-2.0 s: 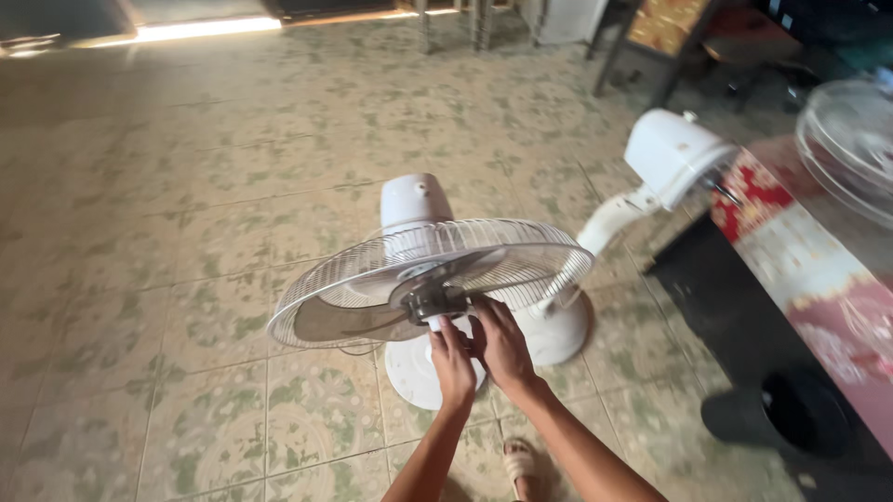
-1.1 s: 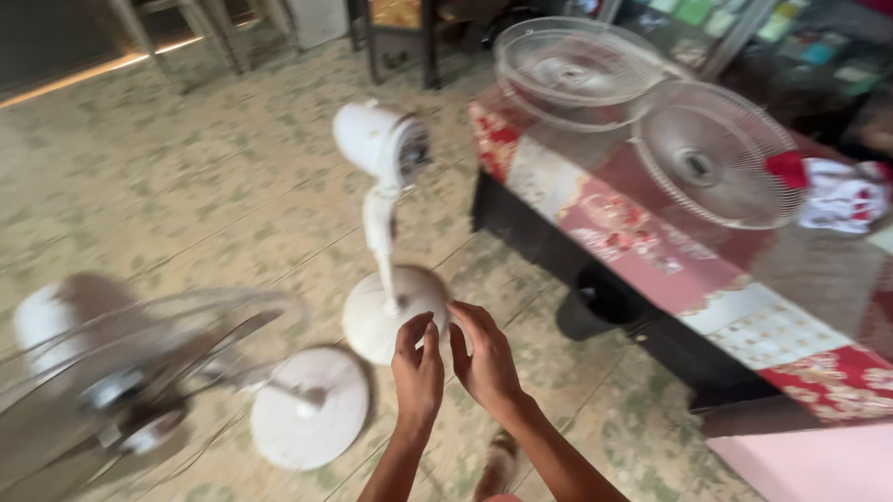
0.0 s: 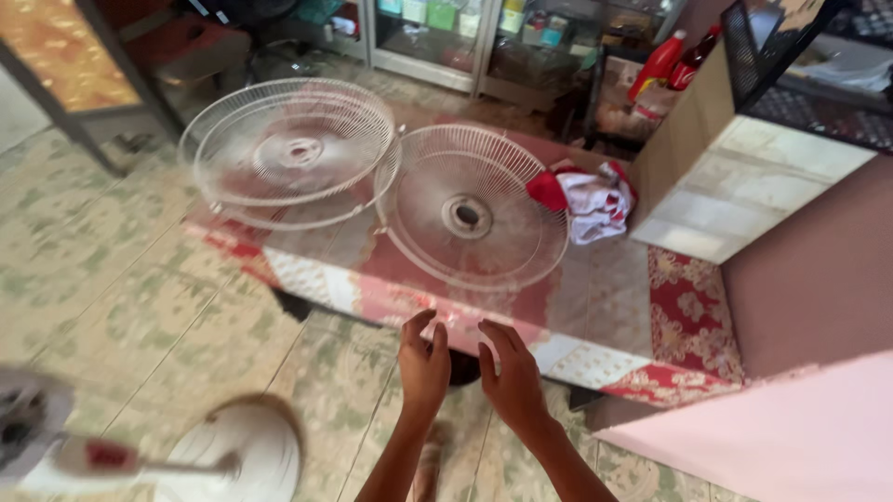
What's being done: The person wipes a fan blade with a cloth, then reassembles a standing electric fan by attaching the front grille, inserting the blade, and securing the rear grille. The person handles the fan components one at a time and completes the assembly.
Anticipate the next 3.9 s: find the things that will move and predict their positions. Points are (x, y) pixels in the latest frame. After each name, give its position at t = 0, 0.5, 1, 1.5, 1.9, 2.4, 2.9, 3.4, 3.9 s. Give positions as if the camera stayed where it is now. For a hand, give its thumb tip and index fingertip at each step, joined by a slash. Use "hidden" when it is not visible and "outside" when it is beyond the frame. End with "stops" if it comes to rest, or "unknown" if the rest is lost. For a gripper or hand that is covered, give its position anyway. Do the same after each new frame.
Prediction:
round white wire fan grille: (472, 209) (472, 209) (450, 242) (451, 238) (450, 241) (445, 232) (450, 237) stops
red and white cloth: (589, 199) (589, 199) (585, 223) (582, 214) (560, 176) (533, 193) (538, 195) (540, 185) (548, 183)
left hand: (439, 326)/(432, 313) (411, 301)/(386, 287) (391, 306)/(373, 280) (378, 309)/(372, 302) stops
right hand: (483, 346)/(482, 324) (510, 284)/(514, 267) (529, 250)/(533, 218) (562, 175)/(574, 179) (464, 193)/(467, 190) (434, 250)/(427, 248) (464, 263)/(447, 271) (439, 250)/(429, 251) (463, 235)/(450, 229)

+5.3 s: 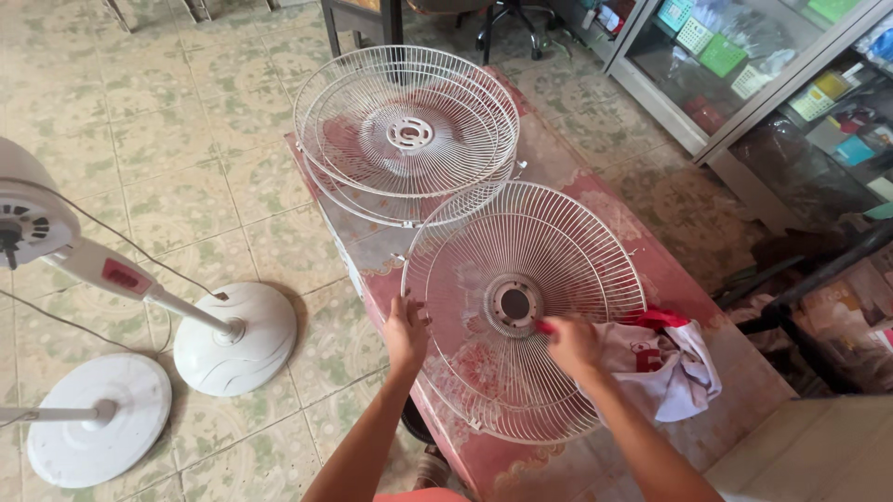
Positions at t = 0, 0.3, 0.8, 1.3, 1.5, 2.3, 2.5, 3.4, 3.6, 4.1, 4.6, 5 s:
round white wire fan grille: (518, 307) (518, 308) (516, 307) (420, 307) (352, 328) (139, 495) outside outside outside outside outside outside
red and white cloth: (654, 363) (665, 384) (723, 453) (723, 453) (723, 453) hidden hidden hidden hidden hidden hidden hidden
left hand: (412, 302)/(411, 294) (411, 301)/(413, 294) (387, 321)/(390, 309) (270, 380)/(273, 367) (204, 434)/(216, 420) outside outside outside outside outside outside outside
right hand: (554, 335)/(544, 318) (673, 349)/(679, 350) (666, 291)/(654, 293) (558, 243)/(550, 242) (465, 261)/(468, 227) outside outside outside outside outside outside outside

